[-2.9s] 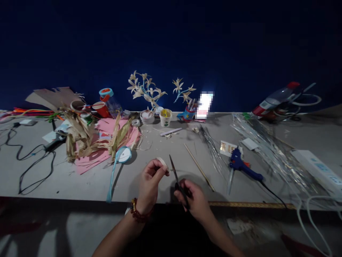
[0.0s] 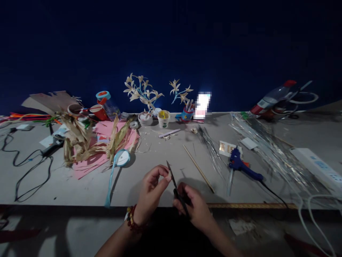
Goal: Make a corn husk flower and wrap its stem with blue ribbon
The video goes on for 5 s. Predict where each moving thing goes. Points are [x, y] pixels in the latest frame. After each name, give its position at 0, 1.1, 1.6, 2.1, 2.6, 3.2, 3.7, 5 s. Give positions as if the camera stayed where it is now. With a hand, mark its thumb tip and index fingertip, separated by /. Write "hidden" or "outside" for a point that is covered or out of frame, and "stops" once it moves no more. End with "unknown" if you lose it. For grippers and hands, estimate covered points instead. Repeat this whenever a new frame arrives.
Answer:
black scissors: [177, 188] [181, 196] [187, 183] [190, 179] [194, 175] [180, 192] stops
small corn husk piece: [169, 176] [168, 182] [169, 185] [175, 180] [173, 173] [170, 171] stops
left hand: [170, 176]/[168, 181] [170, 185]/[163, 185] [171, 187]/[167, 187] [170, 172]/[171, 171] [173, 177]/[174, 180] [172, 175]/[171, 181] [173, 177]/[172, 181] [172, 176]/[168, 180]
right hand: [169, 200]/[180, 200] [178, 213]/[186, 204] [179, 196]/[186, 190] unknown

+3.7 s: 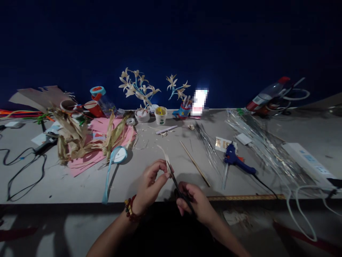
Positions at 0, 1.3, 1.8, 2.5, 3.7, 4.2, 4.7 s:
black scissors: [176, 186] [176, 185] [183, 169] [181, 164] [178, 182] [183, 179] [184, 187]
thin curved corn husk strip: [163, 151] [160, 151] [161, 151] [145, 146] stops
left hand: [170, 173]/[169, 176] [169, 171]/[165, 175] [169, 167]/[164, 169] [172, 173]/[167, 172] [167, 170]/[163, 169] [168, 171]/[167, 173] [170, 173]/[165, 177]
right hand: [173, 199]/[180, 198] [172, 197]/[182, 197] [174, 175]/[179, 173] [170, 177]/[175, 166] [174, 198]/[181, 193] [180, 194]/[186, 186] [178, 199]/[189, 192]

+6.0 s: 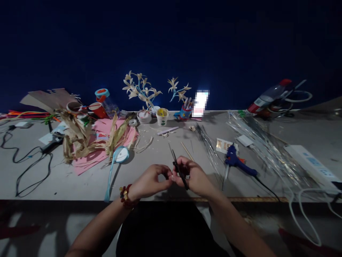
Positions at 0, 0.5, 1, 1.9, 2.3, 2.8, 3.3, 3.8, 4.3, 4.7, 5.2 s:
black scissors: [177, 166] [188, 162] [184, 160] [189, 165] [180, 183] [178, 181] [178, 181] [178, 179] [178, 178] [178, 179] [180, 176]
small corn husk piece: [172, 175] [173, 172] [172, 169] [170, 169] [167, 170] [166, 169] [166, 169] [166, 167] stops
left hand: [173, 180]/[173, 182] [173, 171]/[170, 172] [173, 170]/[172, 169] [170, 169]/[168, 172] [170, 171]/[168, 176] [169, 171]/[166, 174] [169, 171]/[166, 174] [169, 169]/[165, 172] stops
right hand: [171, 180]/[176, 172] [175, 178]/[178, 169] [172, 171]/[178, 164] [174, 173]/[180, 167] [177, 195]/[185, 190] [176, 193]/[183, 189] [174, 194]/[185, 189] [172, 190]/[185, 187] [174, 192]/[184, 187] [172, 192]/[185, 187] [173, 187]/[184, 185]

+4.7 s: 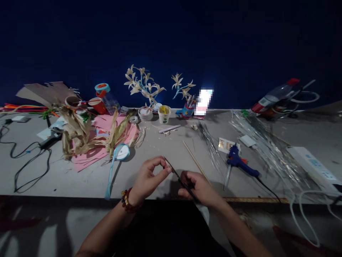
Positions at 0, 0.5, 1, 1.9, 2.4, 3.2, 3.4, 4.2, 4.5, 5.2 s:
black scissors: [180, 179] [182, 176] [178, 180] [179, 181] [180, 182] [181, 169] [179, 171] [177, 166] stops
small corn husk piece: [168, 166] [168, 166] [167, 164] [168, 164] [169, 164] [163, 169] [164, 169] [171, 172] [172, 175] [172, 171]
left hand: [171, 168]/[167, 171] [171, 167]/[166, 170] [171, 164]/[168, 168] [171, 164]/[169, 169] [171, 164]/[170, 168] [165, 169]/[163, 172] [167, 170]/[164, 172] [171, 173]/[170, 175] [172, 174]/[172, 178] [170, 172]/[172, 175]
right hand: [175, 192]/[187, 187] [176, 187]/[186, 185] [174, 193]/[182, 189] [172, 192]/[184, 190] [173, 192]/[185, 190] [187, 176]/[187, 170] [185, 175]/[186, 169] [178, 172]/[171, 168] [175, 174]/[172, 176] [176, 171]/[176, 175]

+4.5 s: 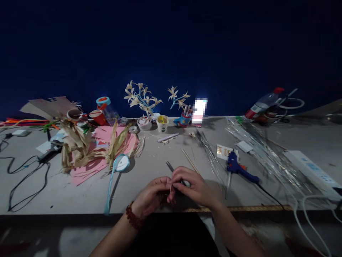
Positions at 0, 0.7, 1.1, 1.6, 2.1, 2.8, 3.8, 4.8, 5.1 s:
small corn husk piece: [172, 186] [172, 181] [171, 180] [174, 180] [175, 179] [176, 179] [173, 180] [172, 181] [174, 178]
left hand: [172, 184]/[172, 188] [170, 182]/[172, 185] [166, 181]/[168, 184] [168, 180]/[172, 182] [169, 178]/[171, 182] [169, 180]/[172, 180] [170, 182]/[174, 185] [168, 182]/[170, 187] [167, 183]/[169, 187]
right hand: [175, 184]/[172, 186] [175, 181]/[176, 185] [176, 180]/[176, 184] [178, 180]/[178, 184] [178, 179]/[179, 183] [180, 179]/[180, 182] [178, 182]/[175, 183] [178, 181]/[176, 179] [183, 177]/[181, 181]

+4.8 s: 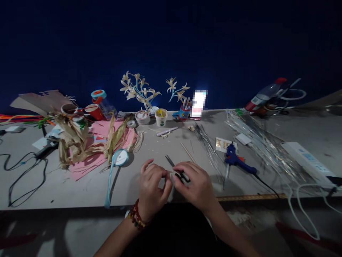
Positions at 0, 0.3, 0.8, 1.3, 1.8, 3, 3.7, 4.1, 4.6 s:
left hand: [167, 175]/[170, 179] [166, 175]/[169, 179] [167, 175]/[169, 180] [166, 174]/[168, 178] [172, 177]/[171, 182] [170, 182]/[175, 181] [169, 180]/[174, 177] [169, 177]/[173, 177] [170, 176]/[174, 177]
right hand: [178, 174]/[176, 172] [183, 170]/[181, 174] [181, 170]/[179, 174] [182, 169]/[180, 174] [177, 181]/[173, 178] [179, 178]/[176, 180] [181, 177]/[179, 180] [184, 175]/[183, 178] [185, 175]/[184, 177]

